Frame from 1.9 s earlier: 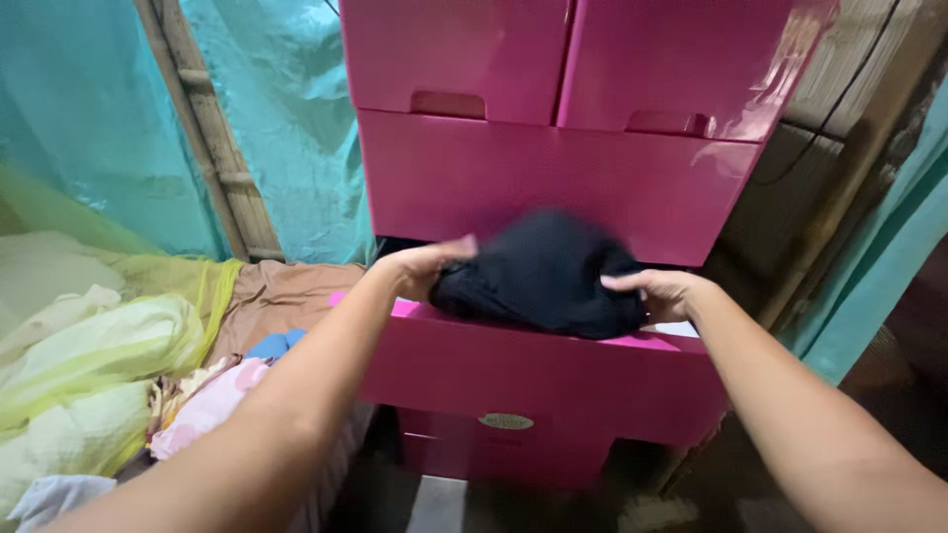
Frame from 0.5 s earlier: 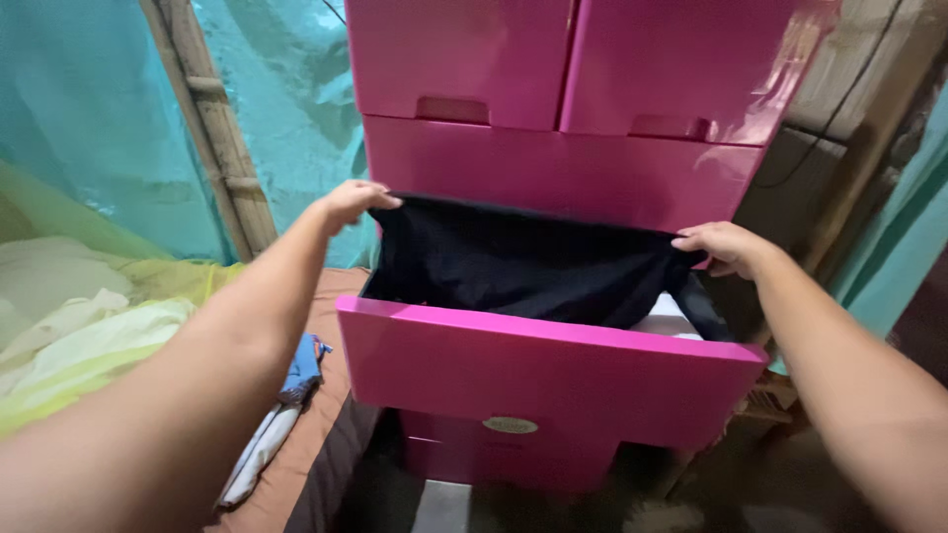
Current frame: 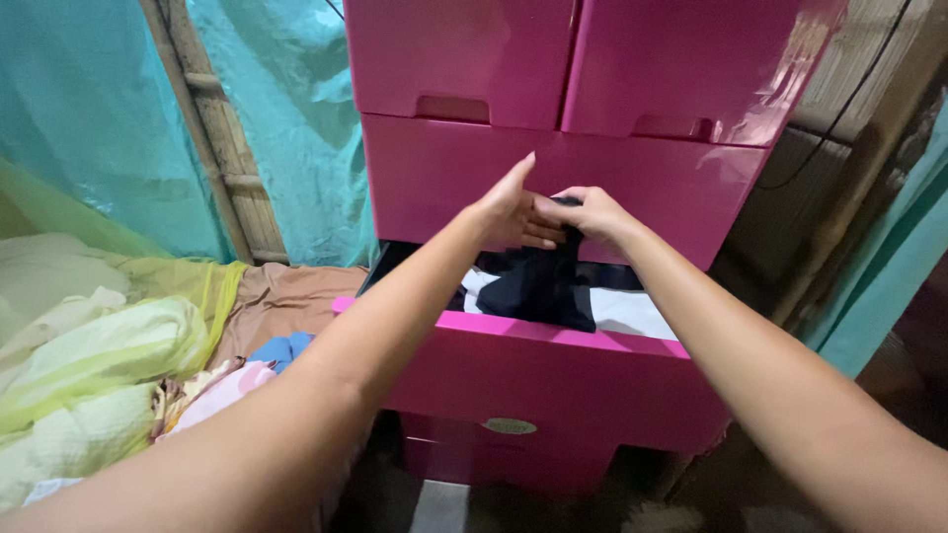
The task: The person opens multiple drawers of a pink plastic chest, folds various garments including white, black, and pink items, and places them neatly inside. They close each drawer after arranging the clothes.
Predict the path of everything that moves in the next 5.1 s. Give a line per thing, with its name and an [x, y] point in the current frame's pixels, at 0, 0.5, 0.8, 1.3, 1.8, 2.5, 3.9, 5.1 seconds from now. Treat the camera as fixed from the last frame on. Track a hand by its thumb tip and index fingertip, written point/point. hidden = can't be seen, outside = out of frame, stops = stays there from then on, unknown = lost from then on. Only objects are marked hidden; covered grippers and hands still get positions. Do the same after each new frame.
black garment: [542, 274] [569, 237] [568, 232] [546, 294] [534, 294] [511, 262] [427, 279] [412, 254]
white garment: [476, 289] [476, 289] [476, 289] [476, 289] [476, 289] [476, 289] [495, 289] [508, 294]
left hand: [537, 164]/[552, 212] [522, 224]/[526, 221] [510, 192]/[505, 186] [486, 287]/[481, 279] [508, 295]/[489, 293] [493, 255]/[490, 266] [412, 279]/[404, 266] [447, 270]/[417, 270]
right hand: [546, 208]/[549, 211] [609, 143]/[600, 133] [630, 154]/[624, 145] [608, 276]/[592, 269] [552, 291]/[551, 278] [535, 296]/[534, 281] [511, 296]/[511, 292] [565, 303]/[570, 305]

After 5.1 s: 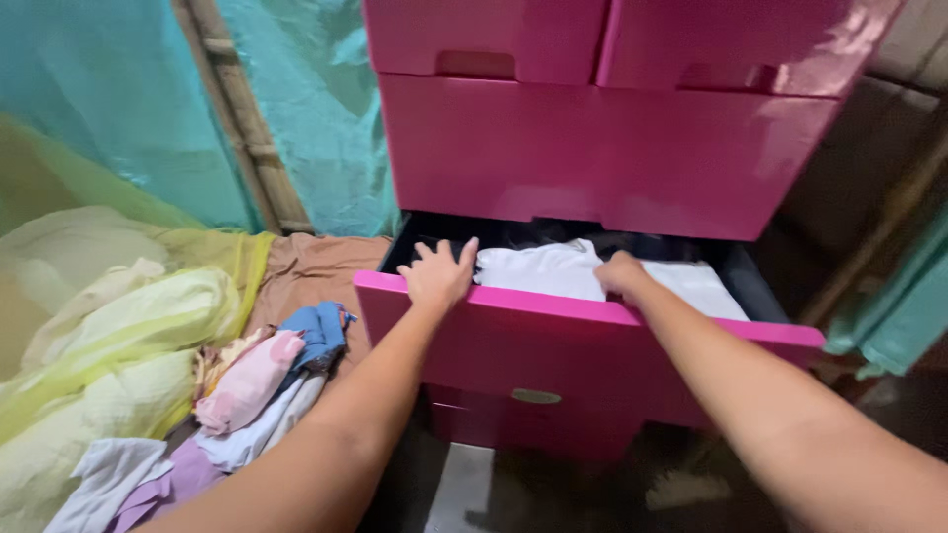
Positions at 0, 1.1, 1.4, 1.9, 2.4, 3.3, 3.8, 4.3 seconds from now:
black garment: [427, 252] [454, 260] stops
white garment: [539, 271] [570, 279] [577, 275] [573, 259] stops
pink plastic drawer: [570, 352] [570, 352] [570, 352] [565, 353] [567, 351] [565, 351] [568, 323] [571, 312]
left hand: [473, 244]/[442, 243] [529, 263]/[503, 257] [507, 239]/[481, 230] [534, 312]/[514, 257] [522, 310]/[455, 234] [524, 311]/[451, 237] [522, 283]/[440, 219] [551, 278]/[442, 264]
right hand: [600, 275]/[605, 277] [616, 304]/[635, 311] [636, 277]/[641, 282] [632, 316]/[643, 276] [629, 331]/[656, 276] [628, 327]/[666, 272] [622, 294]/[679, 249] [618, 301]/[695, 283]

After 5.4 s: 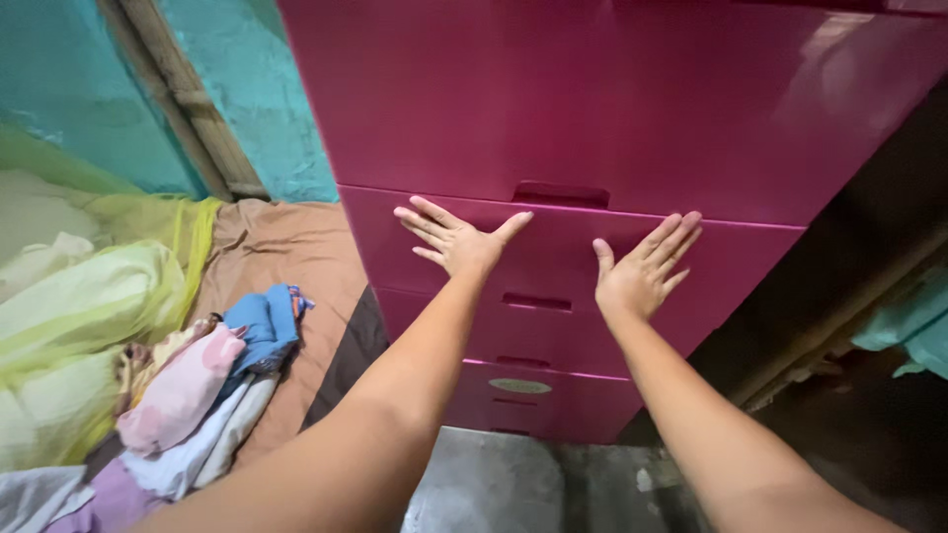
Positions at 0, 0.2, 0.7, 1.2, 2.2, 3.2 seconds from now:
pink plastic drawer: [548, 258] [547, 256] [579, 193] stops
pink plastic drawer: [529, 338] [529, 338] [529, 338] [559, 303] [565, 383] [559, 403]
left hand: [525, 215]/[405, 200] [523, 208]/[397, 192] [471, 316]/[517, 340] [497, 297]/[520, 322] [471, 386]/[500, 400] [459, 415]/[491, 424]
right hand: [593, 239]/[683, 214] [598, 236]/[692, 207] [608, 342]/[568, 356] [617, 311]/[578, 336] [621, 405]/[565, 412] [621, 438]/[564, 452]

